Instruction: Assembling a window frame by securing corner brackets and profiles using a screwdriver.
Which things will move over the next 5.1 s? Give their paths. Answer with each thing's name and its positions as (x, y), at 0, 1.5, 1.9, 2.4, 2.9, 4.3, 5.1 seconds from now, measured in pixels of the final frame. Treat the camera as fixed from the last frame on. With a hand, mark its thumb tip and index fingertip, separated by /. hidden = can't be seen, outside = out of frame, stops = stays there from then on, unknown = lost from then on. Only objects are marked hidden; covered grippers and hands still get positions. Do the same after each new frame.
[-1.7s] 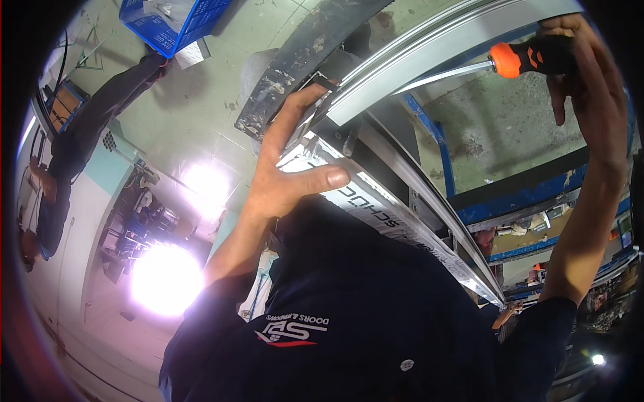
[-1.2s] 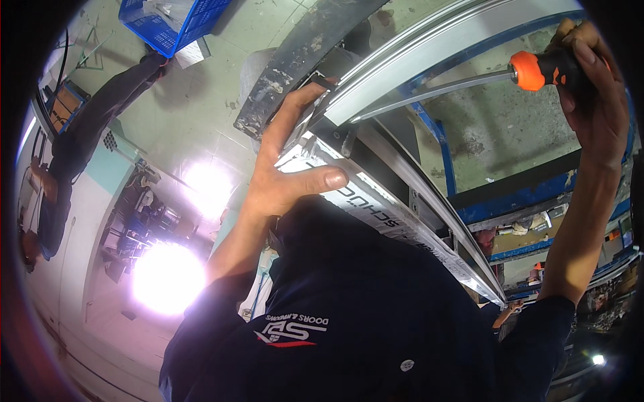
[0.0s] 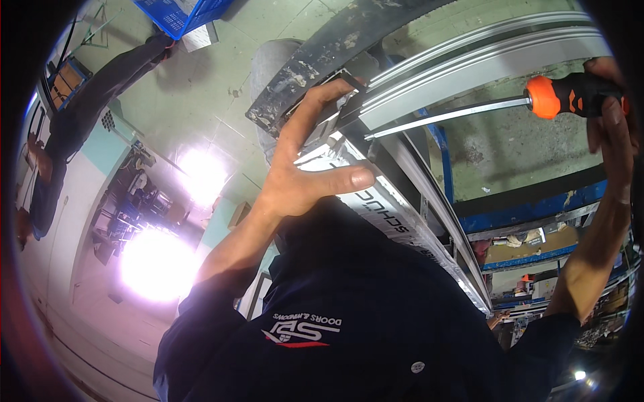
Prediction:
orange and black screwdriver: (537, 98) (564, 140) (558, 135) (562, 135) (575, 150) (570, 147) (589, 147)
left hand: (372, 180)/(353, 88) (385, 184)/(351, 90) (390, 188)/(358, 100) (389, 193)/(360, 109) (384, 195)/(354, 114) (384, 206)/(349, 120) (411, 188)/(344, 111)
right hand: (622, 142)/(604, 87) (569, 171)/(584, 99) (564, 169)/(579, 113) (564, 172)/(580, 100) (566, 185)/(590, 123) (566, 163)/(577, 101) (576, 159)/(599, 78)

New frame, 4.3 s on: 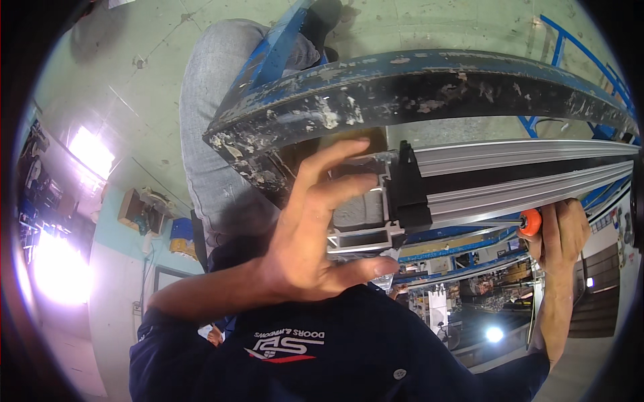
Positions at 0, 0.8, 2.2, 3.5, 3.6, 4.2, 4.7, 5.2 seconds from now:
orange and black screwdriver: (527, 222) (547, 238) (491, 209) (507, 208) (509, 211) (527, 235) (550, 223) (537, 242)
left hand: (387, 264)/(381, 183) (417, 251)/(375, 170) (367, 228)/(372, 178) (372, 249)/(389, 151) (375, 249)/(393, 151) (384, 249)/(400, 144) (389, 251)/(398, 135) (391, 251)/(416, 146)
right hand: (520, 230)/(545, 196) (533, 238)/(574, 208) (490, 224)/(500, 202) (515, 219)/(528, 189) (516, 219)/(531, 189) (549, 254)/(555, 228) (564, 260)/(571, 244) (587, 232)/(597, 219)

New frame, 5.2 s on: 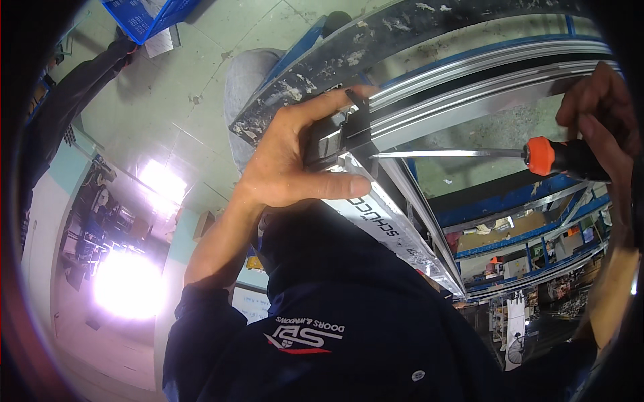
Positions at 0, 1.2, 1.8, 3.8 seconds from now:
orange and black screwdriver: (534, 156) (494, 85) (505, 110) hidden
left hand: (365, 193)/(374, 102) (382, 191)/(339, 82) (381, 192)/(342, 79) (346, 203)/(369, 102)
right hand: (592, 117)/(597, 95) (578, 57)/(571, 70) (608, 93)/(575, 94) unknown

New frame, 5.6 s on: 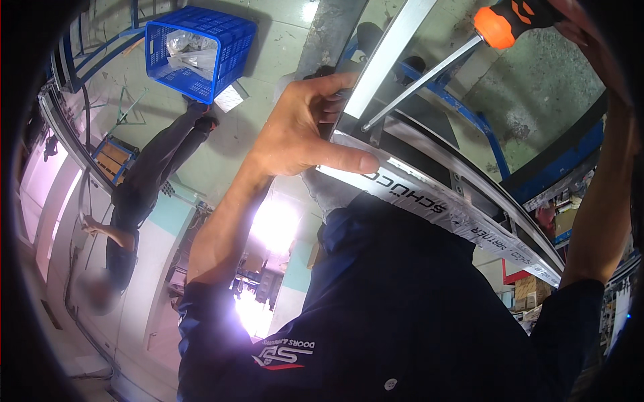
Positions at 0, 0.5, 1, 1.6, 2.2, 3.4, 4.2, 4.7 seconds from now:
orange and black screwdriver: (489, 31) (544, 44) (534, 39) (517, 36) (501, 29) (498, 35) (535, 47) (555, 53)
left hand: (374, 170)/(377, 87) (378, 164)/(406, 84) (378, 168)/(408, 86) (379, 169)/(409, 88) (381, 169)/(409, 88) (382, 167)/(412, 87) (388, 162)/(416, 88) (388, 162)/(413, 103)

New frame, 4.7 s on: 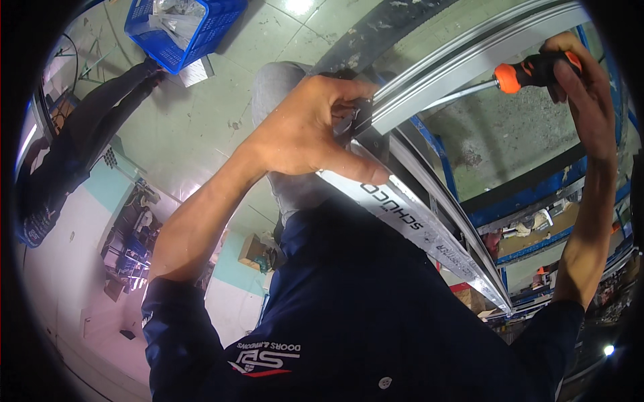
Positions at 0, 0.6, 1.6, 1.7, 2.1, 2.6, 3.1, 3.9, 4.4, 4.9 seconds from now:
orange and black screwdriver: (504, 79) (499, 73) (495, 73) (499, 84) (508, 87) (501, 81) (485, 68) (501, 81) (503, 81) (506, 87)
left hand: (381, 176)/(391, 117) (374, 178)/(388, 108) (378, 169)/(391, 107) (376, 167)/(387, 102) (378, 173)/(390, 103) (379, 171)/(392, 104) (378, 174)/(387, 108) (375, 160)/(375, 103) (375, 174)/(377, 95) (369, 208)/(379, 88)
right hand: (543, 32)/(529, 38) (547, 44)/(530, 34) (586, 38)/(555, 42) (591, 50)/(558, 53) unknown

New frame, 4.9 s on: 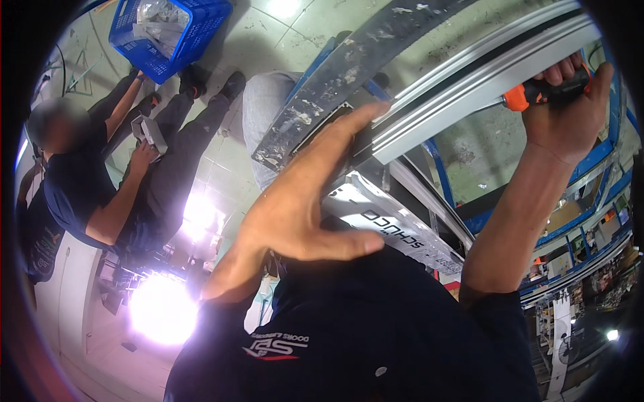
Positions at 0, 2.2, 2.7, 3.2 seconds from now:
orange and black screwdriver: (512, 98) (484, 88) (502, 92) (509, 101)
left hand: (375, 234)/(384, 106) (393, 193)/(376, 105) (391, 195)/(382, 106) (397, 194)/(383, 107)
right hand: (602, 71)/(579, 77) (577, 56)/(563, 66) (594, 71)/(578, 95) (597, 69)/(576, 84)

